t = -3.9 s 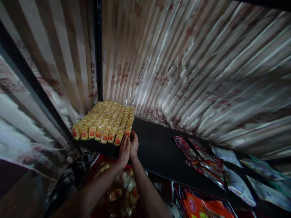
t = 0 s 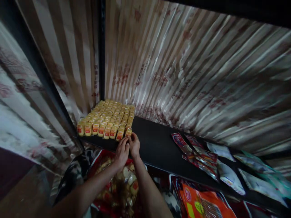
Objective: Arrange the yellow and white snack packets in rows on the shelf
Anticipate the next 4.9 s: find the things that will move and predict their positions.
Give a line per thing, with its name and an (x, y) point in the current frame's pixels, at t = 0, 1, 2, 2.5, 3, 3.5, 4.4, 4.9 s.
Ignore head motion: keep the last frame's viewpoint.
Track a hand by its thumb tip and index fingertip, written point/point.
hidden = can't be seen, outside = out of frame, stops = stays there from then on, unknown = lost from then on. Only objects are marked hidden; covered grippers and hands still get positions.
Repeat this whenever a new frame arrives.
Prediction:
yellow snack packet with red label: hidden hidden hidden hidden hidden (115, 168) (96, 136) (94, 129)
left hand: (127, 144)/(129, 138) (128, 142)/(129, 136) (116, 181)/(120, 174) (111, 179)/(114, 170) (109, 175)/(112, 169) (114, 164)/(116, 164) (88, 142)/(91, 133) (89, 143)/(93, 134)
right hand: (129, 137)/(130, 133) (129, 136)/(130, 132) (125, 175)/(123, 169) (116, 179)/(115, 177) (114, 173)/(112, 166) unknown

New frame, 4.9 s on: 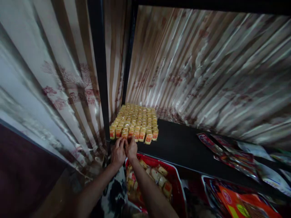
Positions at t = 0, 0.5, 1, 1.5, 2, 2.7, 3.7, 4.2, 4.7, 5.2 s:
left hand: (122, 147)/(125, 139) (121, 148)/(125, 138) (121, 148)/(125, 137) (122, 146)/(126, 136) (120, 146)/(124, 136) (120, 142)/(118, 132) (119, 142)/(118, 133) (120, 143)/(122, 134) (120, 142)/(123, 133) (121, 141)/(123, 131)
right hand: (126, 139)/(127, 138) (129, 140)/(128, 137) (131, 143)/(131, 134) (130, 143)/(131, 134) (125, 145)/(124, 135) stops

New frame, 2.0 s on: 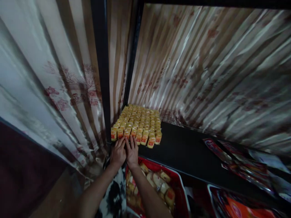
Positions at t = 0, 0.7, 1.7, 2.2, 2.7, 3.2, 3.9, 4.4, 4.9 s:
left hand: (122, 149)/(126, 138) (121, 145)/(120, 134) (121, 145)/(120, 135) (121, 146)/(123, 136) (122, 144)/(124, 135) (123, 144)/(125, 133) (123, 147)/(128, 139) stops

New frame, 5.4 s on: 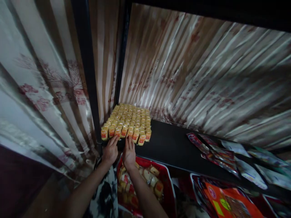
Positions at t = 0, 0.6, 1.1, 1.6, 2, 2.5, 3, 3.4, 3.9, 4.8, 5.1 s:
left hand: (114, 146)/(119, 137) (114, 146)/(119, 137) (114, 146)/(120, 138) (125, 147)/(130, 140) (132, 148)/(135, 139) (134, 147)/(136, 138) (136, 146)/(137, 138) stops
right hand: (127, 149)/(126, 138) (128, 146)/(126, 136) (128, 148)/(126, 137) (134, 149)/(133, 138) (136, 147)/(133, 136) (136, 146)/(134, 136) (136, 127)/(138, 121) (134, 122)/(133, 118) (133, 118)/(134, 116) unknown

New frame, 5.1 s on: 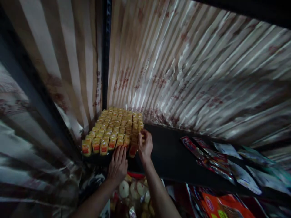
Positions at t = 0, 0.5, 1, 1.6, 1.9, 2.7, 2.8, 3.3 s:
left hand: (126, 159)/(126, 148) (125, 161)/(126, 149) (127, 163)/(134, 154) stops
right hand: (139, 133)/(140, 131) (134, 152)/(135, 152) (136, 153)/(134, 153) (138, 134)/(134, 133) (136, 132)/(133, 131) (150, 128)/(145, 125) (148, 128)/(142, 124) (149, 125)/(141, 123)

